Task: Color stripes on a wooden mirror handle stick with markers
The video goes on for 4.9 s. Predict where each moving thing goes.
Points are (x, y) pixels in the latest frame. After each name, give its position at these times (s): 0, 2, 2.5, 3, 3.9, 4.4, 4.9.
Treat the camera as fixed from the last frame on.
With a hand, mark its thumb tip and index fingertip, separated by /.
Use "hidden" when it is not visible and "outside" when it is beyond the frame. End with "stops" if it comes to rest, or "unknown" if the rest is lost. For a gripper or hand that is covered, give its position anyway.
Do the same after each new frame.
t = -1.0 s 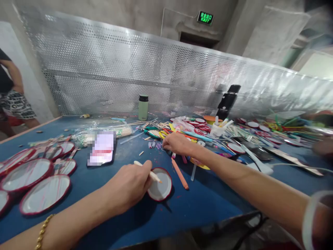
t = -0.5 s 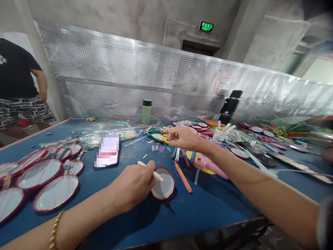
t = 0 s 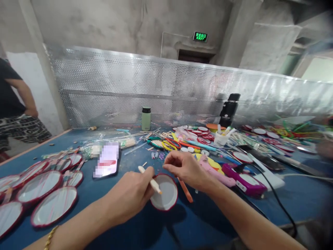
round red-rimmed mirror: (163, 192) (163, 212) (170, 208) (143, 171) (163, 186) (165, 188) (169, 187)
white marker with orange tip: (150, 181) (155, 194) (156, 195) (147, 163) (149, 168) stops
thin clear elastic band: hidden hidden hidden hidden (171, 192) (177, 189) (181, 192)
left hand: (153, 183)/(153, 188) (155, 196)/(155, 200) (156, 194)/(159, 198) (157, 163)/(154, 182) (167, 169)/(163, 190) (165, 170)/(161, 188) (165, 166)/(161, 183)
right hand: (162, 168)/(166, 169) (167, 231)/(175, 228) (192, 181)/(191, 183) (179, 184)/(176, 196) (175, 192)/(177, 212) (184, 179)/(182, 190) (193, 216)/(176, 221)

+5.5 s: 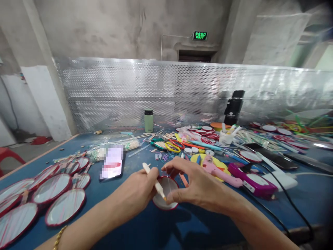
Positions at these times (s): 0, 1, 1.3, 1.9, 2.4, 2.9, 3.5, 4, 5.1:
round red-rimmed mirror: (165, 192) (161, 177) (164, 178) (166, 180) (161, 175) (157, 171) (160, 175) (159, 177) (167, 199)
white marker with orange tip: (155, 181) (144, 170) (148, 169) (150, 170) (147, 166) (144, 163) (147, 166) (147, 167) (157, 185)
thin clear elastic band: (169, 183) (158, 191) hidden hidden hidden hidden hidden hidden hidden
left hand: (156, 185)/(158, 188) (144, 170)/(149, 171) (151, 168)/(151, 175) (155, 170)/(155, 177) (149, 166)/(152, 170) (146, 163)/(149, 167) (148, 166)/(151, 168) (148, 169)/(152, 173) (156, 187)/(158, 192)
right hand: (165, 200)/(162, 175) (151, 206)/(151, 195) (150, 190)/(151, 189) (157, 189)/(155, 188) (168, 200)/(157, 178) (167, 192)/(162, 178) (163, 194)/(158, 181) (173, 186)/(171, 174) (168, 151)/(171, 148)

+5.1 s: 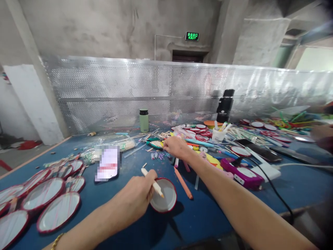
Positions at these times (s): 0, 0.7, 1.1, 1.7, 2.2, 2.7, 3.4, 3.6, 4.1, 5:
right hand: (164, 149)/(166, 147) (155, 150)/(157, 147) (156, 152)/(156, 146) (154, 152)/(155, 149) (157, 144)/(158, 144) (153, 156)/(155, 157) (155, 164)/(160, 165) (162, 166)/(157, 165) (164, 161)/(160, 163) (158, 162)/(158, 162)

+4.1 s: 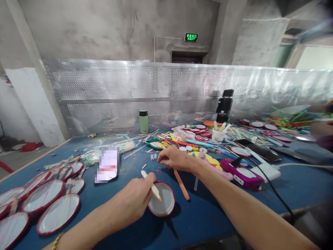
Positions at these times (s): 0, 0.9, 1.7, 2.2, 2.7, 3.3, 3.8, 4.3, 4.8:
round red-rimmed mirror: (161, 199) (162, 197) (165, 195) (162, 195) (162, 191) (161, 191) (163, 197) (158, 185) (158, 183)
white marker with orange tip: (151, 185) (152, 183) (151, 183) (150, 183) (147, 180) (146, 176) (147, 180) (143, 172) (142, 170)
thin clear elastic band: (158, 169) (155, 169) (152, 166) (153, 163) hidden hidden hidden hidden hidden
left hand: (151, 188)/(153, 193) (151, 187)/(153, 191) (150, 186)/(154, 188) (150, 185)/(157, 184) (155, 175)/(154, 185) (160, 173)/(156, 185) (163, 179)/(158, 191) (160, 171)/(156, 185) (159, 169)/(154, 182)
right hand: (163, 162)/(159, 164) (158, 163)/(157, 163) (152, 166)/(153, 166) (151, 166)/(153, 166) (188, 203)/(180, 205) (172, 187)/(167, 196) (170, 189)/(169, 199) (174, 186)/(165, 186) (169, 188)/(165, 190)

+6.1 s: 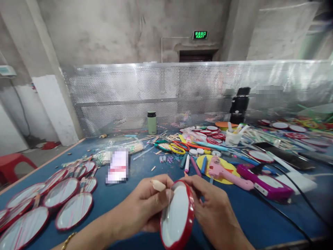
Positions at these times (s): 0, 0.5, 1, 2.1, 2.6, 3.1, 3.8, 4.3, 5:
round red-rimmed mirror: (177, 215) (176, 216) (174, 190) (177, 207) (177, 208) (173, 196) (167, 189) (171, 194) (170, 193)
white marker with orange tip: (158, 185) (158, 184) (159, 180) (166, 195) (167, 195) (158, 184) (155, 177) (157, 179) (157, 179)
thin clear elastic band: (170, 203) (168, 207) (226, 193) (177, 199) (176, 200) hidden hidden hidden hidden
left hand: (175, 188)/(173, 200) (177, 188)/(175, 201) (162, 181)/(164, 187) (160, 202)/(168, 202) (160, 203)/(168, 203) (157, 185)/(163, 188) (153, 179)/(158, 181) (155, 182)/(160, 186) (155, 181)/(161, 184)
right hand: (185, 187)/(177, 187) (202, 225)/outside (215, 202)/(200, 178) (169, 227)/(168, 200) (169, 220)/(169, 204) (179, 198)/(173, 200) (175, 218)/(166, 189) (175, 210)/(166, 184) (179, 219)/(166, 189)

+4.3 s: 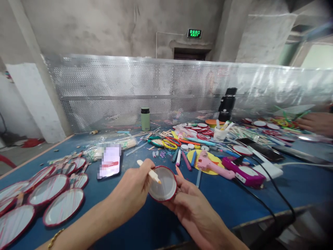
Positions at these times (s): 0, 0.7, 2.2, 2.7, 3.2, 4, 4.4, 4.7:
round red-rimmed mirror: (162, 184) (162, 183) (173, 214) (171, 206) stops
white marker with orange tip: (149, 172) (150, 171) (160, 195) (160, 193) (161, 195) (160, 192) (161, 193) (160, 191)
left hand: (148, 174)/(153, 178) (148, 173)/(153, 176) (163, 193)/(162, 204) (159, 191)/(162, 198) (158, 192)/(162, 200) (158, 191)/(162, 198) (158, 193)/(163, 200) (158, 191)/(162, 197)
right hand: (166, 197)/(158, 176) (170, 205)/(158, 180) (165, 194)/(168, 197) (175, 184)/(174, 190) (172, 190)/(169, 192) (173, 188)/(169, 186) (173, 192)/(169, 192) (173, 188)/(166, 187)

